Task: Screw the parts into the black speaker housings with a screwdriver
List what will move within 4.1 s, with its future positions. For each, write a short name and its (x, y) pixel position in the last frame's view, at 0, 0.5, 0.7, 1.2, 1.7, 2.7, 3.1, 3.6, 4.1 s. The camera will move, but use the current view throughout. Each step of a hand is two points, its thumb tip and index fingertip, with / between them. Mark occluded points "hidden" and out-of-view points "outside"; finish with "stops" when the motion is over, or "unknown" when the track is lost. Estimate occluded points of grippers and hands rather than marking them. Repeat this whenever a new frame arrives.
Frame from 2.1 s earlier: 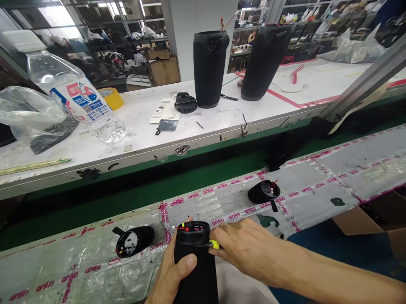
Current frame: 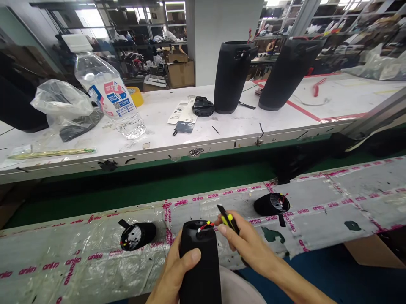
yellow and black utility knife: (230, 221) (220, 247) (219, 248) (217, 250) (218, 250) (214, 250) (211, 251) (206, 249) (228, 240)
black speaker housing: (200, 264) (202, 268) (201, 269) (200, 268) (199, 268) (196, 266) (195, 265) (192, 265) (191, 262)
left hand: (198, 247)/(198, 223) (199, 247)/(198, 224) (200, 249)/(194, 225) (198, 249)/(192, 226) (192, 245)/(188, 223) unknown
right hand: (223, 226)/(221, 228) (217, 252)/(223, 246) (217, 254)/(223, 248) (223, 250)/(223, 248) (223, 250)/(224, 247) (210, 252)/(218, 252) (213, 256)/(216, 253) (213, 256)/(208, 244) (221, 237)/(217, 235)

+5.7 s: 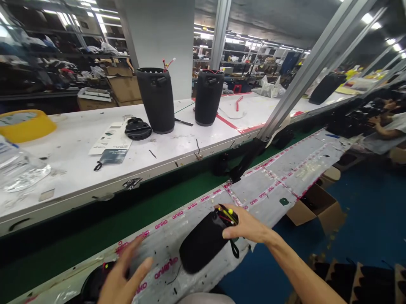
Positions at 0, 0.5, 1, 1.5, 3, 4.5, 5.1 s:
yellow and black utility knife: hidden (202, 248) (186, 292) (188, 301) (185, 302) (188, 274) (187, 255)
left hand: (146, 253)/(142, 237) (152, 290)/(163, 255) outside/(160, 265) outside/(148, 270) outside/(145, 275) (150, 298)/(155, 268) (146, 300)/(153, 271)

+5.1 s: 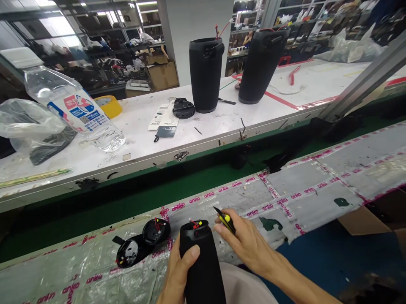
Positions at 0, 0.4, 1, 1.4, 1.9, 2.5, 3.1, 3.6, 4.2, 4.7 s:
yellow and black utility knife: (227, 220) (218, 253) (219, 253) (219, 254) (217, 253) (215, 252) (218, 250) (218, 237) (218, 242) (218, 245)
black speaker housing: (202, 264) (199, 270) (199, 271) (202, 273) stops
left hand: (196, 242)/(197, 226) (201, 249)/(190, 228) (205, 251)/(192, 228) (207, 250)/(190, 229) (207, 249)/(190, 230) (205, 246)/(190, 230) (206, 248)/(192, 228) (198, 241)/(196, 227) (200, 243)/(196, 227) (203, 244)/(190, 228)
right hand: (217, 228)/(217, 224) (216, 258)/(220, 250) (220, 252)/(221, 247) (232, 250)/(227, 252) (240, 253)/(225, 251) (241, 260)/(231, 261) (215, 252)/(219, 243) (212, 242)/(220, 234) (214, 246)/(220, 238) (223, 245)/(223, 243)

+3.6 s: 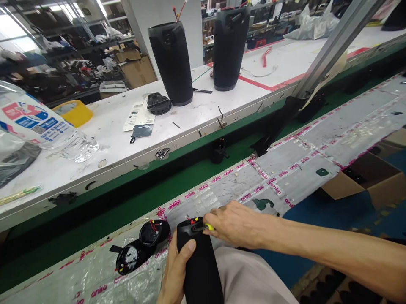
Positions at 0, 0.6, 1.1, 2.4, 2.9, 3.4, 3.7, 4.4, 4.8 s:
yellow and black utility knife: (210, 227) (211, 232) (212, 235) (215, 224) (202, 238) (200, 242) (197, 245) (214, 241) (217, 214)
black speaker housing: (200, 263) (199, 264) (199, 265) (194, 262) (190, 263) (189, 265) (187, 266) (184, 266) (190, 236)
left hand: (191, 235)/(190, 222) (193, 237)/(190, 223) (197, 237)/(184, 224) (179, 239)/(181, 224) (180, 241)/(178, 225) (180, 241)/(173, 229) (182, 241)/(166, 235) (167, 240)/(159, 232) (193, 240)/(185, 220)
right hand: (205, 233)/(212, 224) (208, 237)/(213, 228) (216, 234)/(216, 232) (208, 230)/(211, 225) (204, 245)/(207, 240) (205, 246)/(204, 245) (208, 246)/(203, 249) (204, 242)/(199, 234) (210, 216)/(213, 222)

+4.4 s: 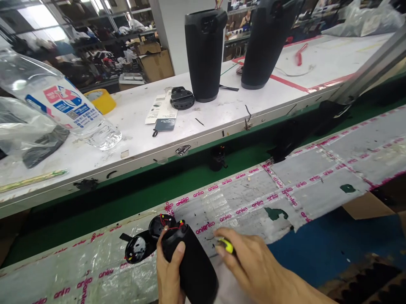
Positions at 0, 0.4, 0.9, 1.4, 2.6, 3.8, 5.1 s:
yellow and black utility knife: (228, 246) (229, 217) (213, 161) (217, 160) (226, 235) (230, 231) (226, 238)
black speaker housing: (192, 264) (198, 235) (175, 225) (170, 227) (178, 228) stops
black speaker housing: (218, 157) (218, 157) (201, 157) (199, 169) outside (211, 271) (212, 280)
left hand: (177, 236)/(168, 226) (200, 239)/(193, 218) (182, 227)/(176, 211) (187, 225)/(176, 208) (210, 243)/(201, 220) (201, 236)/(196, 219) (212, 241)/(193, 219)
right hand: (218, 245)/(212, 236) (222, 218)/(224, 225) (210, 166)/(211, 160) (210, 165)/(215, 165) (229, 241)/(227, 238) (229, 239)/(231, 235) (225, 240)/(231, 241)

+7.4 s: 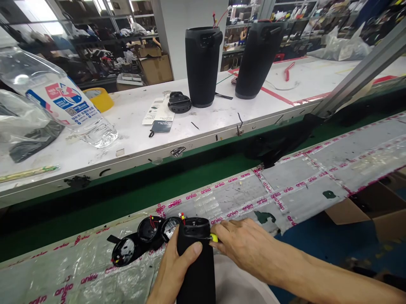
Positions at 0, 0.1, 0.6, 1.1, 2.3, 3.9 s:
yellow and black utility knife: (214, 238) (214, 238) (216, 242) (236, 217) (219, 235) (216, 239)
left hand: (198, 240)/(196, 224) (199, 240)/(196, 224) (204, 244)/(187, 223) (193, 236)/(189, 218) (187, 237)/(193, 224) (197, 242)/(189, 225)
right hand: (215, 245)/(219, 241) (215, 243)/(219, 240) (220, 243)/(222, 244) (224, 224)/(221, 216) (216, 240)/(221, 234) (217, 243)/(223, 243)

